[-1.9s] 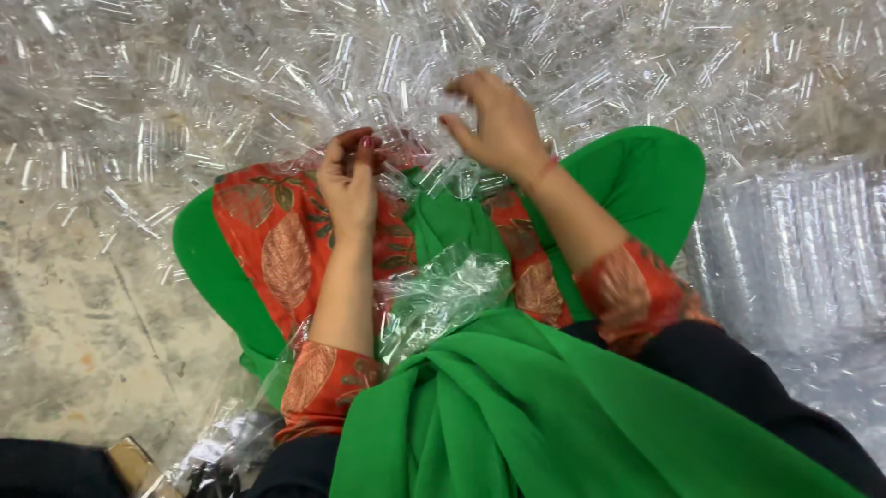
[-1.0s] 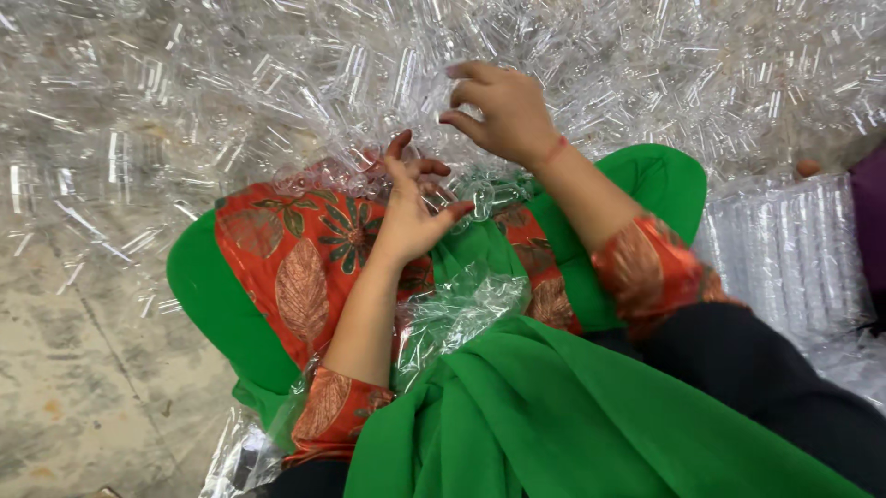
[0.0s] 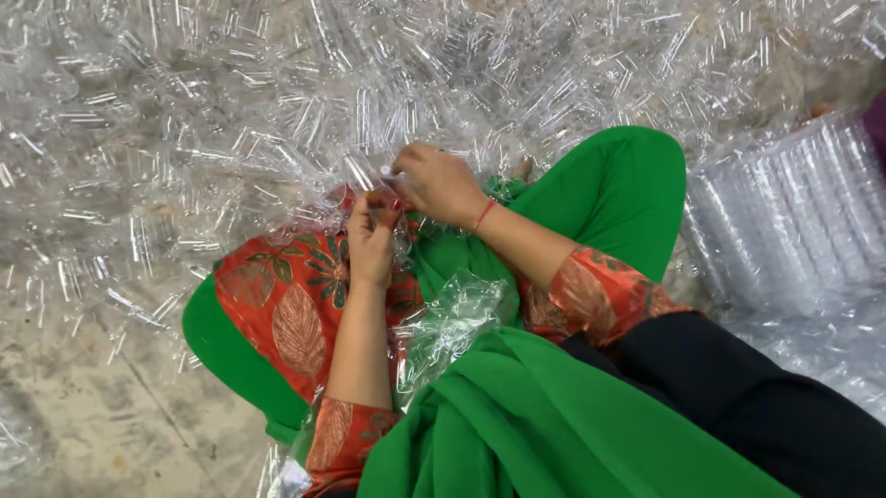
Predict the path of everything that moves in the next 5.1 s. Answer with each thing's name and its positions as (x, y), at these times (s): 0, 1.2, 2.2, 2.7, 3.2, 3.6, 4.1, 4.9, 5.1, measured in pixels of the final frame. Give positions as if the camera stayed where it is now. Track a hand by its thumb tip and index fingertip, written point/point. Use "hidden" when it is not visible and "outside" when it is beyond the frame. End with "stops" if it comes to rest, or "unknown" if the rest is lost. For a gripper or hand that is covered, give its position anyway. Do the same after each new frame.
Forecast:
bunch of clear plastic tubes: (390, 221) (384, 202) (383, 205) (425, 207) (483, 135) (476, 159) (468, 152) (463, 155) (467, 149)
left hand: (394, 203)/(391, 194) (378, 220)/(379, 192) (371, 217)/(380, 193) (403, 178)/(395, 166) (478, 123)/(458, 112) (480, 142)/(459, 100) (463, 109)/(445, 101) (476, 131)/(439, 96) (477, 119)/(444, 97)
right hand: (403, 184)/(397, 165) outside unknown

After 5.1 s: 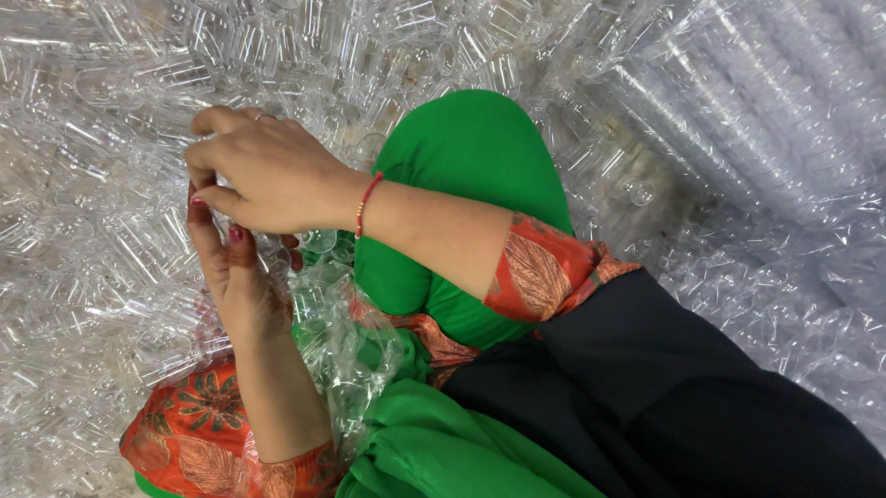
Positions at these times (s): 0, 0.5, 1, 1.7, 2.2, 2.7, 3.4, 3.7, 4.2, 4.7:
bunch of clear plastic tubes: (260, 249) (248, 258) (266, 298) (233, 374) (252, 345) (238, 349) (272, 336) (270, 340) (264, 343) (257, 339)
small clear plastic tube: hidden hidden hidden hidden (265, 134) (219, 149) (241, 289) (252, 311) (248, 318) (245, 321)
left hand: (234, 228)/(203, 184) (229, 253)/(183, 195) (235, 292)/(229, 251) (163, 392)/(175, 344) (215, 357)/(198, 299) (203, 383)/(176, 316) (246, 346)/(234, 276) (257, 359)/(229, 282) (252, 359)/(226, 283) (239, 361)/(223, 282)
right hand: (208, 197)/(214, 187) (202, 207)/(219, 200) (240, 223)/(227, 204) (275, 177)/(250, 163) (258, 153)/(264, 141) (226, 143)/(245, 147) (245, 270)/(252, 269) (252, 300)/(255, 294) (223, 269)/(237, 272) (250, 299)/(249, 295)

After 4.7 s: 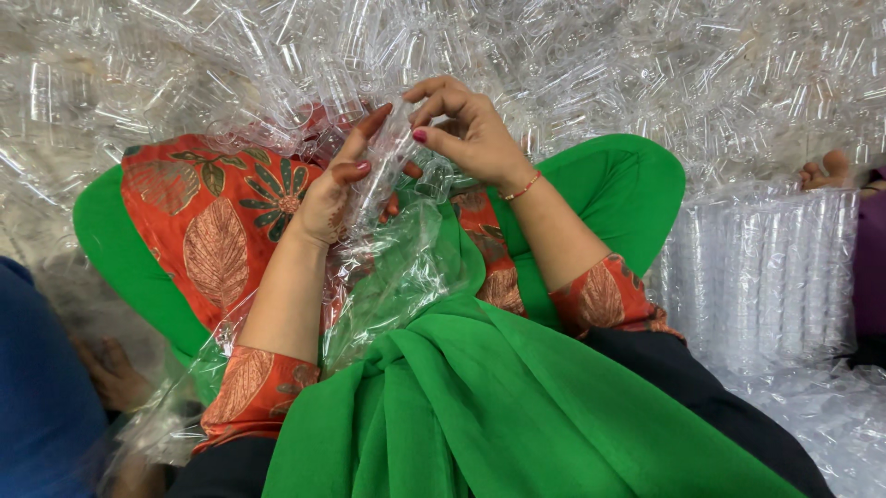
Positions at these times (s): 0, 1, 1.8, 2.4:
left hand: (365, 168)/(388, 107) (370, 170)/(356, 111) (465, 118)/(448, 74) (465, 135)/(427, 56)
right hand: (420, 134)/(419, 131) (407, 129)/(409, 116) (463, 66)/(463, 56) (457, 68)/(470, 46)

